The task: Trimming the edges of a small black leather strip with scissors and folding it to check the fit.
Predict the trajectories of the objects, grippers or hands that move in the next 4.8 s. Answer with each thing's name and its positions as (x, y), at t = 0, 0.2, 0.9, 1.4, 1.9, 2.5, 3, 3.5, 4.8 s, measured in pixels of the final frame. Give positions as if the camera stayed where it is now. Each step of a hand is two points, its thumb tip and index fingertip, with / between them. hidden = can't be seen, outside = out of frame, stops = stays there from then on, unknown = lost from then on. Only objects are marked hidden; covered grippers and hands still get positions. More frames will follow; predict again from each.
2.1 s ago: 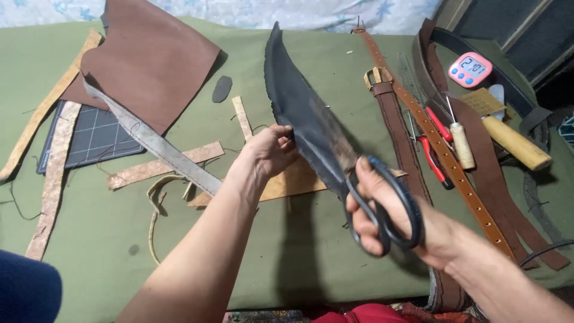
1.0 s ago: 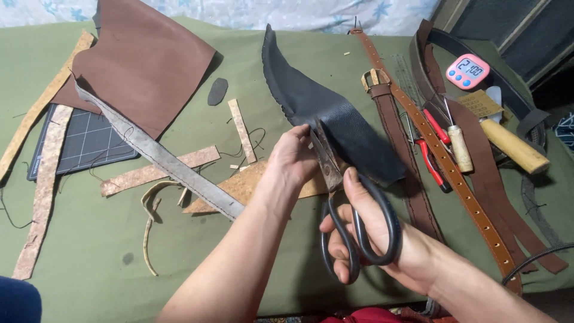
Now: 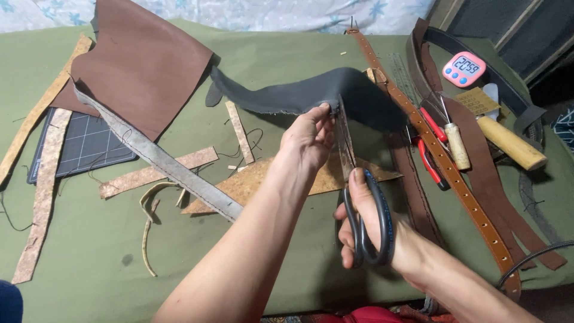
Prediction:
large black-handled scissors: (352, 178) (352, 176) (361, 159) (358, 161) (361, 154) (349, 149) (344, 150) (344, 154) (334, 184)
black leather piece: (318, 92) (321, 90) (335, 82) (333, 73) (336, 77) (349, 76) (328, 81) (324, 86) (311, 121)
left hand: (328, 106)/(322, 106) (328, 100)/(322, 103) (344, 97)/(332, 102) (342, 98)/(314, 84) (341, 104)/(306, 95) (315, 94)/(306, 55) (319, 104)/(298, 77) (322, 113)/(302, 91) (292, 137)/(294, 126)
right hand: (360, 168)/(335, 220) (353, 176)/(340, 219) (366, 158)/(343, 201) (378, 157)/(336, 195) (372, 146)/(344, 193) (373, 138)/(327, 187) (369, 143)/(325, 190) (359, 147)/(331, 197) (340, 184)/(342, 230)

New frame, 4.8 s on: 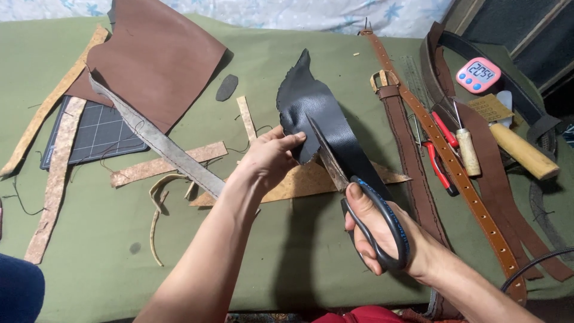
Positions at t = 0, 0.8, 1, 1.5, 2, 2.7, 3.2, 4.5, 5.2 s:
large black-handled scissors: (345, 185) (342, 177) (340, 176) (339, 179) (339, 174) (338, 176) (344, 166) (348, 165) (347, 150)
left hand: (304, 136)/(306, 125) (306, 132)/(305, 116) (307, 133)/(305, 116) (306, 136)/(302, 138) (316, 128)/(314, 131) (307, 125)/(304, 129) (317, 132)/(313, 136) (306, 123)/(306, 125) (311, 100)/(311, 84)
right hand: (352, 185)/(351, 232) (352, 175)/(343, 221) (345, 176)/(342, 221) (343, 179)/(342, 227) (349, 169)/(339, 218) (345, 173)/(334, 222) (342, 169)/(336, 216) (348, 167)/(340, 213) (367, 141)/(334, 188)

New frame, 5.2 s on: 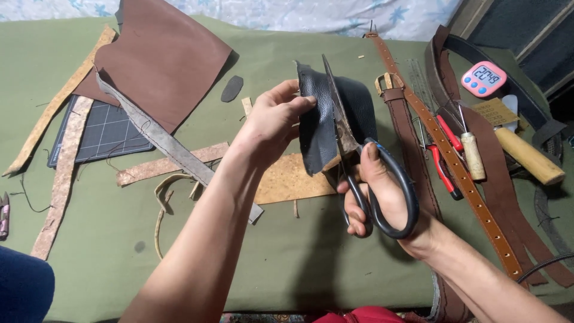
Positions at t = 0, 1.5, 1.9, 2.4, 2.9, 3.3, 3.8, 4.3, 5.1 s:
large black-handled scissors: (352, 153) (353, 157) (356, 160) (353, 163) (345, 175) (343, 173) (343, 173) (346, 179) (346, 174)
black leather piece: (326, 112) (314, 101) (334, 103) (324, 121) (327, 133) (330, 137) (331, 142) (334, 146) (334, 152)
left hand: (317, 102)/(317, 87) (300, 99)/(307, 80) (302, 107)/(318, 81) (298, 108)/(300, 78) (304, 131)/(294, 134) (313, 134)/(303, 138) (312, 134)/(301, 140) (303, 130)/(309, 138) (308, 127)/(319, 136)
right hand: (372, 144)/(338, 190) (380, 155)/(345, 205) (377, 153)/(358, 206) (372, 158)/(357, 206) (361, 175)/(345, 216) (360, 169)/(342, 214) (348, 178)/(346, 219) (338, 193)/(357, 222) (342, 181)/(349, 215)

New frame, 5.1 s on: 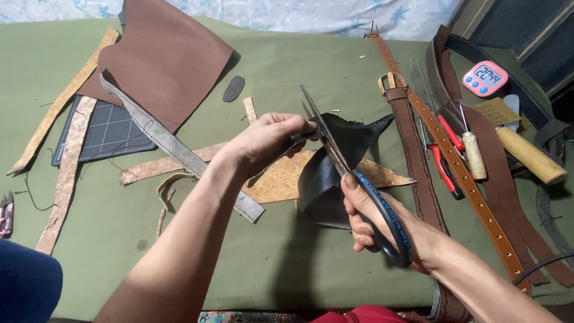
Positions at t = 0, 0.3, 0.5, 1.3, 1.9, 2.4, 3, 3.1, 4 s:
large black-handled scissors: (346, 172) (343, 173) (341, 172) (338, 180) (343, 177) (343, 177) (349, 161) (349, 158) (355, 153)
black leather piece: (334, 151) (334, 149) (334, 150) (327, 162) (315, 170) (315, 175) (321, 156) (322, 151) (324, 147)
left hand: (309, 126)/(319, 135) (311, 128)/(313, 137) (305, 128)/(314, 137) (305, 140)/(317, 140) (310, 149)/(311, 149) (320, 163)/(323, 157) (307, 130)/(311, 128) (309, 122)/(311, 130) (291, 117)/(300, 158)
right hand: (342, 179)/(349, 213) (355, 164)/(344, 210) (349, 169)/(346, 214) (336, 179)/(352, 223) (375, 159)/(341, 225) (359, 160)/(346, 219) (355, 162)/(351, 209) (354, 158)/(351, 204) (369, 147)/(343, 198)

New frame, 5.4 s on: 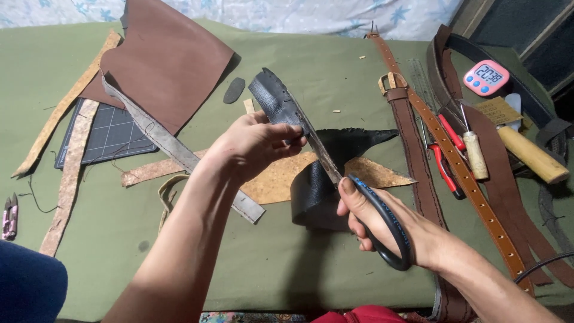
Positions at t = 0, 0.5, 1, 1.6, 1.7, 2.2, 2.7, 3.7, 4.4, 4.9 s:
black leather piece: (300, 130) (299, 125) (300, 124) (299, 127) (299, 127) (297, 128) (302, 132) (309, 142) stops
left hand: (297, 129)/(289, 128) (296, 127)/(281, 117) (301, 128)/(295, 119) (300, 131)/(288, 123) (299, 131)/(287, 126) (290, 121)/(291, 124) (301, 130)/(290, 137) (303, 127)/(292, 137) (304, 123)/(304, 133) (303, 123)/(304, 130)
right hand: (345, 179)/(344, 219) (356, 169)/(338, 223) (345, 175)/(338, 219) (343, 178)/(348, 225) (343, 179)/(349, 226) (343, 182)/(347, 226) (343, 181)/(350, 227) (343, 173)/(352, 221) stops

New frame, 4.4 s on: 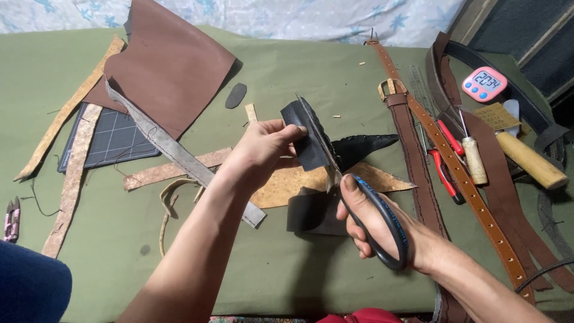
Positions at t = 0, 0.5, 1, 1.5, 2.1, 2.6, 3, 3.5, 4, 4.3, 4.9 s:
large black-handled scissors: (339, 176) (339, 175) (339, 177) (339, 176) (337, 175) (335, 178) (338, 175) (347, 167) (354, 155) (363, 152) (359, 165)
black leather piece: (312, 148) (312, 148) (315, 152) (311, 156) (311, 163) (307, 163) (313, 173) (323, 157) (320, 144) (301, 162) (209, 129)
left hand: (305, 129)/(305, 138) (303, 128)/(305, 135) (308, 129)/(307, 138) (308, 132)/(307, 137) (302, 129)/(297, 137) (300, 128)/(298, 136) (307, 138)/(312, 121) (329, 149)/(352, 142) (325, 141)/(321, 135) (254, 115)/(256, 112) (178, 108)/(170, 107)
right hand: (345, 177)/(342, 220) (343, 175)/(349, 224) (349, 172)/(339, 220) (340, 176)/(344, 226) (343, 177)/(342, 225) (339, 179)/(343, 226) (347, 172)/(341, 224) (362, 155)/(346, 214) (388, 140)/(339, 206) (415, 134)/(363, 215) (396, 148)/(354, 219)

